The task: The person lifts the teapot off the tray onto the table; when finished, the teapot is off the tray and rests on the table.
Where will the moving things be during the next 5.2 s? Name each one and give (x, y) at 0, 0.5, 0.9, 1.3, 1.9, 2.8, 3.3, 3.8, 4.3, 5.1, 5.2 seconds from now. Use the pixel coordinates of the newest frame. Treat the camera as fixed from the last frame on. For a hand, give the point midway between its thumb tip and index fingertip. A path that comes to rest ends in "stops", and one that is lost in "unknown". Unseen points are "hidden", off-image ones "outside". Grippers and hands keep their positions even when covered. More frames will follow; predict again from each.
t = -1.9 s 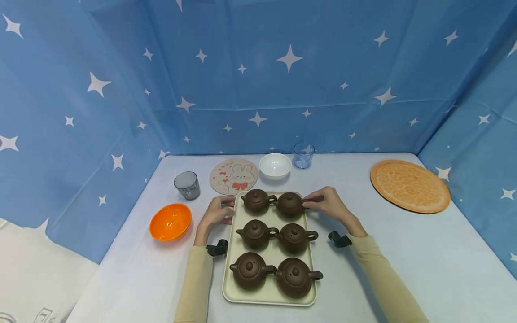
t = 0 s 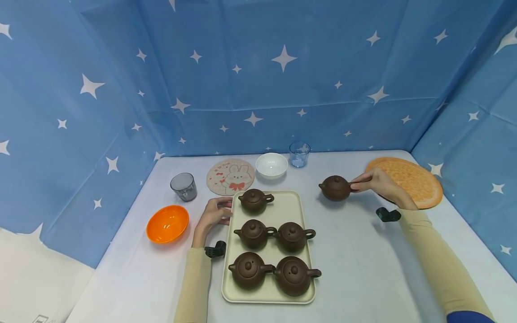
small brown clay teapot: (335, 188) (353, 190) (355, 192) stops
right hand: (356, 186) (373, 188) (376, 191) (376, 190) (375, 181) (304, 177) (279, 186) (269, 193) (269, 199) stops

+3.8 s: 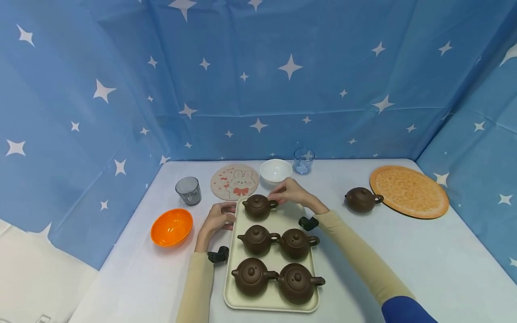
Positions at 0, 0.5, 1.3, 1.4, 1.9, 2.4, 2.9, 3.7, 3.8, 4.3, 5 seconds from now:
small brown clay teapot: (257, 206) (257, 207) (258, 206) (258, 206) (269, 196) (299, 190) (311, 191) (317, 195) stops
right hand: (273, 198) (273, 205) (274, 204) (274, 204) (286, 194) (316, 188) (330, 189) (334, 192) (334, 193) (335, 194) (335, 187)

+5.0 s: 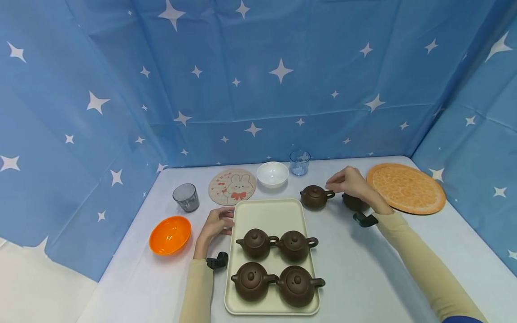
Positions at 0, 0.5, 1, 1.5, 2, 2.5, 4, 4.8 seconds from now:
medium brown clay teapot: (293, 245) (293, 245) (293, 245) (293, 245) (293, 245) (294, 245) (325, 236) (367, 231)
right hand: (331, 187) (318, 211) (313, 232) (311, 241) (311, 244) (312, 244) (344, 233) (388, 228)

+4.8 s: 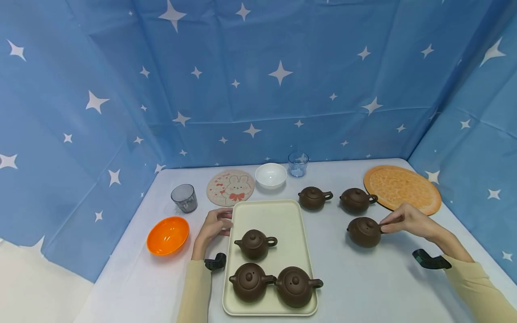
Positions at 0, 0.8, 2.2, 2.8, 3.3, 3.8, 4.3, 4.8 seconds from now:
right hand: (386, 229) (393, 227) (347, 211) (292, 224) (274, 234) (271, 241) stops

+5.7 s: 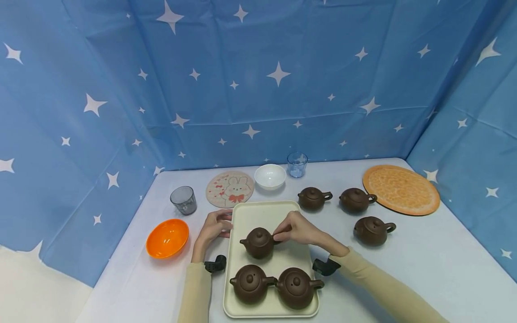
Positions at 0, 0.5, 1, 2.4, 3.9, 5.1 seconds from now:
medium brown clay teapot: (259, 242) (287, 230) (314, 224) (319, 228) stops
right hand: (277, 239) (306, 227) (332, 222) (338, 224) (322, 255) (318, 288)

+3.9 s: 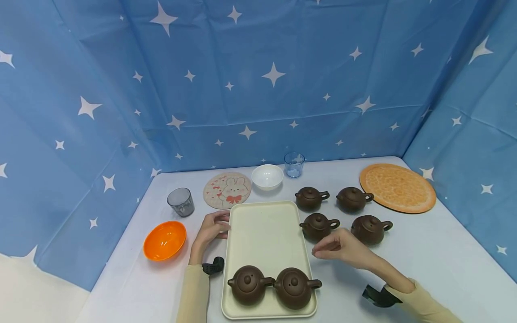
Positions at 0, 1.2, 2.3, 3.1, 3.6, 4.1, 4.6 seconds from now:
large brown clay teapot: (292, 287) (293, 288) (297, 286) (349, 264) (378, 267) (387, 267) (386, 267)
right hand: (319, 254) (315, 287) (318, 283) (373, 260) (402, 264) (412, 264) (410, 264)

